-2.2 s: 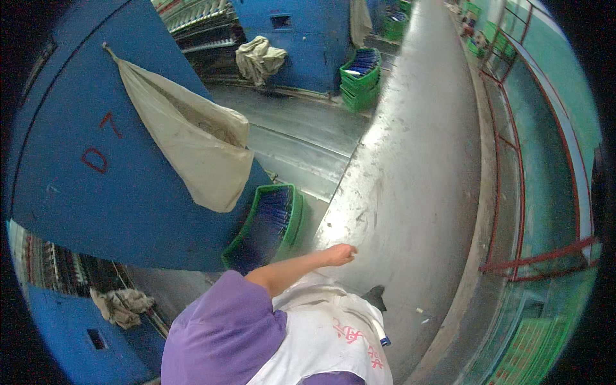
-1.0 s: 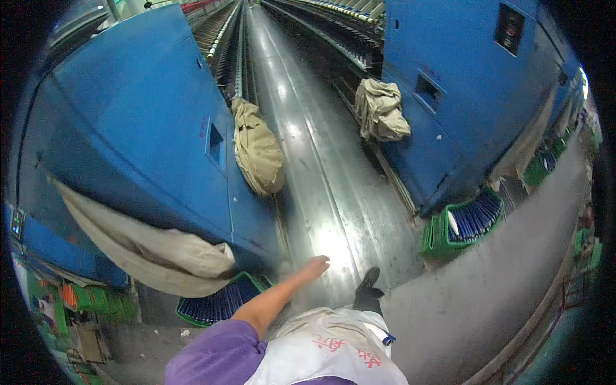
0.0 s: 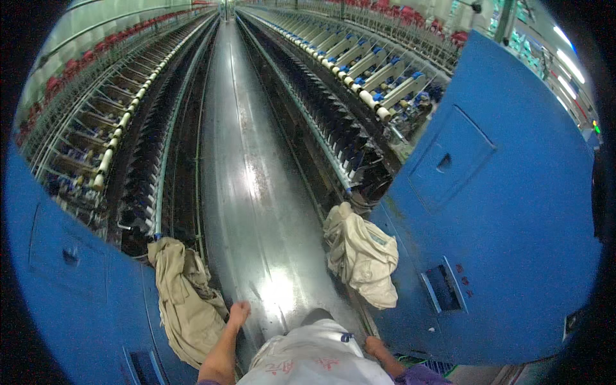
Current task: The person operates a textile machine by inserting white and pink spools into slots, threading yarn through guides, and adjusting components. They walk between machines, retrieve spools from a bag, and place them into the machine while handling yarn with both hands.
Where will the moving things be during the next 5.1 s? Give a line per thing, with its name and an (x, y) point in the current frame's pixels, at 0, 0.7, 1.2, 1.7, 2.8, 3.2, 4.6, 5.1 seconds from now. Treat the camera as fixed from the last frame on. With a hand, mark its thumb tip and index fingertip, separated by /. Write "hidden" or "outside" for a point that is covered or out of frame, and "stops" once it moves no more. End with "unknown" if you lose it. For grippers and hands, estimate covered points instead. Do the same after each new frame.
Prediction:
left hand: (248, 307)/(248, 311) (207, 267)/(206, 269) (216, 120)/(216, 122) (205, 155)/(202, 157) (214, 94)/(213, 94) (211, 80)/(209, 80) (272, 13)/(272, 11) (287, 8)/(288, 7)
right hand: (363, 346)/(365, 345) (278, 182)/(284, 187) (260, 126)/(267, 131) (255, 102)/(262, 105) (249, 59)/(250, 59) (247, 49)/(249, 50) (252, 43)/(254, 44) (248, 49)/(250, 50)

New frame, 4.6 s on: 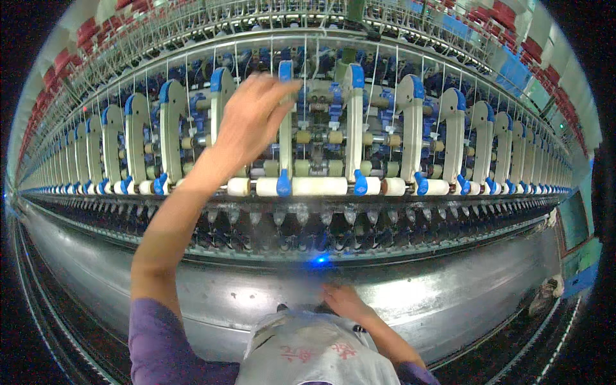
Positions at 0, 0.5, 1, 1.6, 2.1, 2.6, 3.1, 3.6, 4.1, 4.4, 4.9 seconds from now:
left hand: (282, 107)/(292, 90) (312, 33)/(321, 29) (314, 88)/(319, 95) (313, 114)/(311, 115) (327, 97)/(330, 101) (305, 278)/(304, 278) (304, 319)/(311, 316) (290, 349)/(292, 343) (220, 371)/(224, 370) (140, 317)/(142, 313) (79, 243)/(81, 238)
right hand: (324, 296)/(322, 288) (388, 309)/(390, 303) (346, 147)/(345, 127) (340, 88)/(345, 87) (331, 104)/(337, 116) (351, 108)/(351, 110) (344, 105)/(347, 107) (319, 100)/(318, 97) (253, 147)/(249, 135) (102, 209)/(100, 198) (54, 115)/(66, 98)

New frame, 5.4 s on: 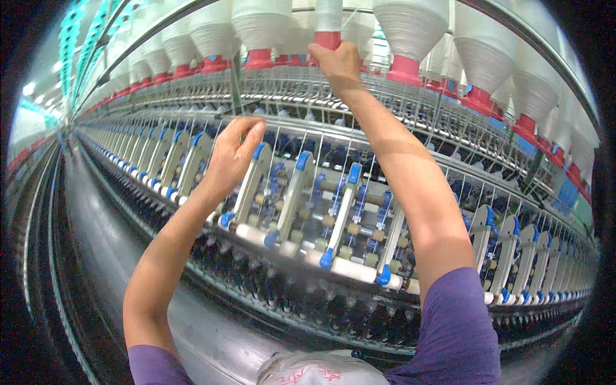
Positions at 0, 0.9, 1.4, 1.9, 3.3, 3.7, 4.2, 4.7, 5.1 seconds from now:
pink spool wound with white yarn: (328, 16) (354, 30) (292, 277) (250, 329) (259, 374) outside outside (474, 378) outside
left hand: (259, 129)/(259, 124) (330, 32)/(342, 39) (264, 296)/(303, 275) (250, 318)/(272, 297) (232, 320)/(291, 330) (308, 374)/(362, 367) (386, 374)/(412, 358) (490, 338)/(490, 325) (502, 272)/(506, 263)
right hand: (308, 50)/(319, 57) (338, 80)/(358, 85) (281, 377)/(278, 365) (267, 375)/(285, 365) outside outside outside outside outside

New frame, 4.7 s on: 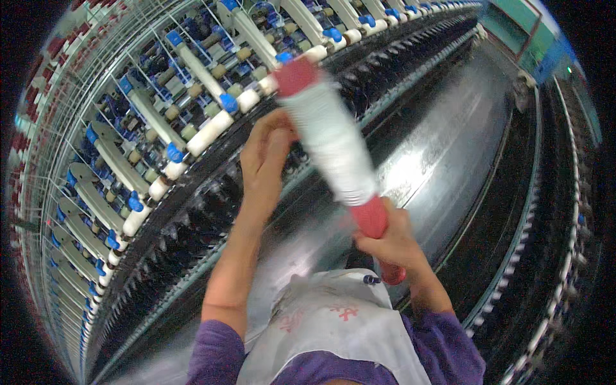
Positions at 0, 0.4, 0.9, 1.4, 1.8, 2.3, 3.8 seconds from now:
pink spool wound with white yarn: (346, 171) (439, 152) (422, 136) (407, 130) (295, 167) (185, 365) (128, 369)
left hand: (289, 126)/(277, 112) (284, 43)/(281, 32) (271, 50)/(271, 53) (299, 49)/(290, 46) (336, 164)/(298, 145) (169, 383)/(137, 352) (109, 381)/(107, 380)
right hand: (357, 243)/(364, 216) (433, 191)/(436, 183) (425, 173)/(427, 159) (412, 172)/(415, 156) (336, 216)/(336, 194) (263, 364)/(249, 355) (158, 362)/(155, 351)

